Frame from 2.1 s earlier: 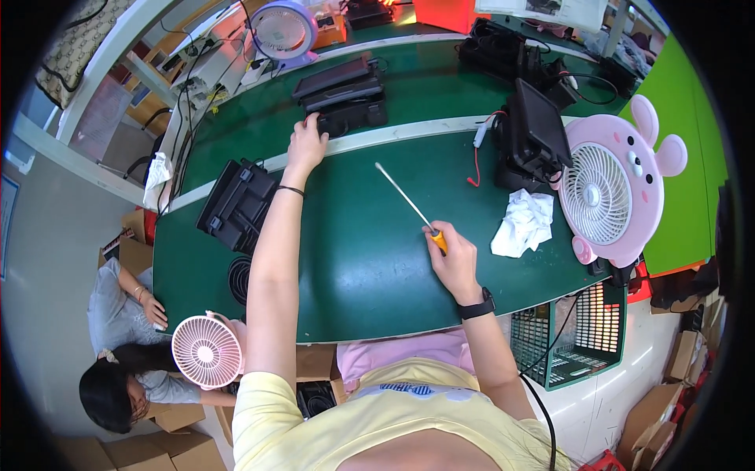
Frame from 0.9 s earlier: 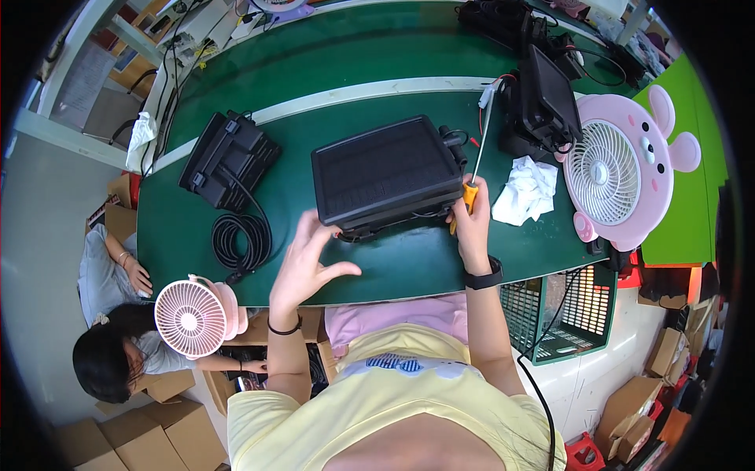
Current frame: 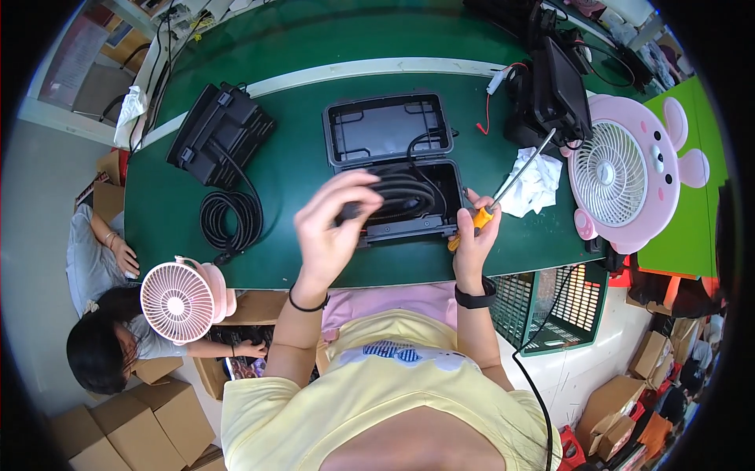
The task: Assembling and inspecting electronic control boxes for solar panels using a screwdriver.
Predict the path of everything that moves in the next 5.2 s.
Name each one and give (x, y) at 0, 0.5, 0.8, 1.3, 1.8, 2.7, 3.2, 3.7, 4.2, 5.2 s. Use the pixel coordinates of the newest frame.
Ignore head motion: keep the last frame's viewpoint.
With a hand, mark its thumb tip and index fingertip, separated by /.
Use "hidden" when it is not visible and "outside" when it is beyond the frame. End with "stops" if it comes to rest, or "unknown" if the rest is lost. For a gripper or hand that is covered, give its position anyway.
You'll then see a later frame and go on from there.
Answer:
yellow-handled screwdriver: (497, 198) (496, 197) (496, 196) (494, 198) (492, 190) (538, 138) (543, 148) (542, 147) (536, 152) (534, 150)
coiled black cable: (389, 197) (277, 199) stops
gray connector with red wire: (352, 232) (352, 232) (340, 275) (358, 197) (387, 203) (395, 197) (400, 201) (397, 196) (394, 190) (372, 224)
left hand: (371, 203)/(368, 197) (346, 248)/(375, 236) (383, 279)/(351, 225) (354, 185)/(351, 180) (426, 254)/(438, 197) (405, 235)/(431, 206) (388, 258)/(409, 233) (425, 242)/(435, 218) (424, 228)/(415, 202) (390, 246)/(393, 235)
right hand: (458, 208)/(477, 202) (458, 208)/(476, 202) (456, 208)/(474, 202) (456, 208)/(472, 202) (460, 204)/(474, 197) (477, 157)/(504, 157) (475, 162)/(503, 164) (476, 164)/(502, 166) (470, 172)/(497, 172) (464, 168)/(493, 167)

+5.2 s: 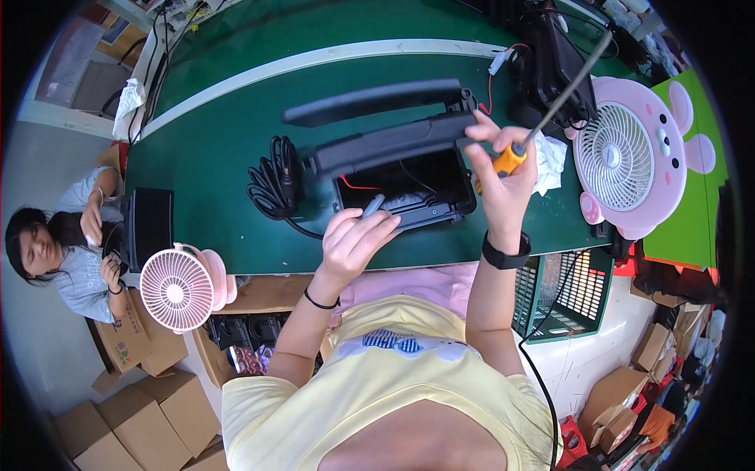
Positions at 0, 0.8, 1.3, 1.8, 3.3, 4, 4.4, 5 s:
yellow-handled screwdriver: (539, 127) (511, 92) (486, 133) (484, 147) (477, 98) (468, 132) (410, 172) (382, 153)
black solar panel control box: (392, 157) (387, 142) (395, 142) (389, 161) (376, 149) (332, 122) (317, 111) (319, 110)
gray connector with red wire: (373, 206) (366, 159) hidden hidden hidden hidden hidden hidden
left hand: (392, 229)/(395, 217) (388, 210)/(381, 186) (365, 172)/(328, 143) (361, 183)/(335, 133) (335, 155)/(314, 136) (302, 140)/(279, 121) (328, 95)/(300, 70) (280, 90)/(294, 87)
right hand: (467, 145)/(497, 144) (465, 115)/(480, 120) (428, 180)/(464, 165) (431, 194)/(464, 183) (428, 135)/(459, 138) (458, 174)/(468, 149) (432, 214)/(430, 179) (417, 188)/(407, 167)

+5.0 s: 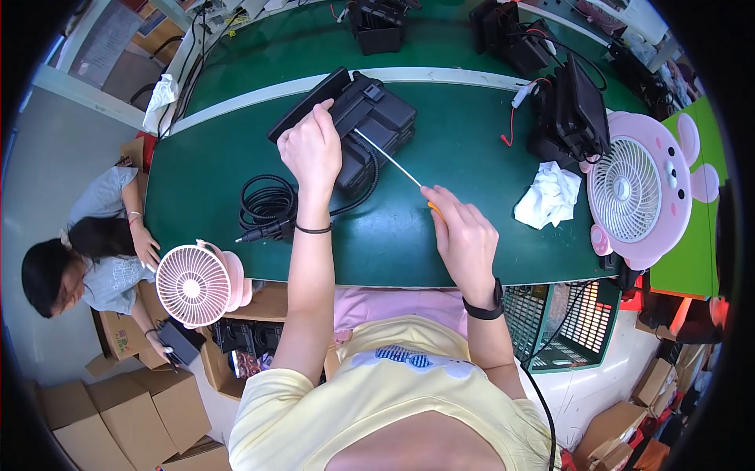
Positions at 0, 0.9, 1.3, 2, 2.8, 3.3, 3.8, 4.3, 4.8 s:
yellow-handled screwdriver: (408, 175) (394, 194) (395, 198) (399, 215) (513, 156) (518, 190) (513, 154) (433, 166) (464, 151)
black solar panel control box: (352, 130) (357, 126) (357, 127) (366, 128) (400, 180) (385, 177) (228, 110) (215, 121) (215, 121)
black solar panel control box: (377, 26) (377, 26) (377, 26) (377, 26) (377, 26) (377, 26) (377, 26) outside outside
left hand: (317, 107)/(329, 105) (316, 112)/(336, 111) (317, 114)/(339, 113) (323, 118)/(345, 113) (432, 238)/(408, 192) (433, 240)/(420, 209) (286, 113)/(255, 89) (367, 55)/(366, 32) (345, 50)/(345, 43)
right hand: (438, 212)/(430, 190) (421, 236)/(416, 210) (425, 244)/(413, 214) (419, 250)/(409, 225) (463, 183)/(483, 176) (466, 199)/(487, 199) (487, 175)/(496, 173) (455, 194)/(458, 180) (467, 181)/(475, 172)

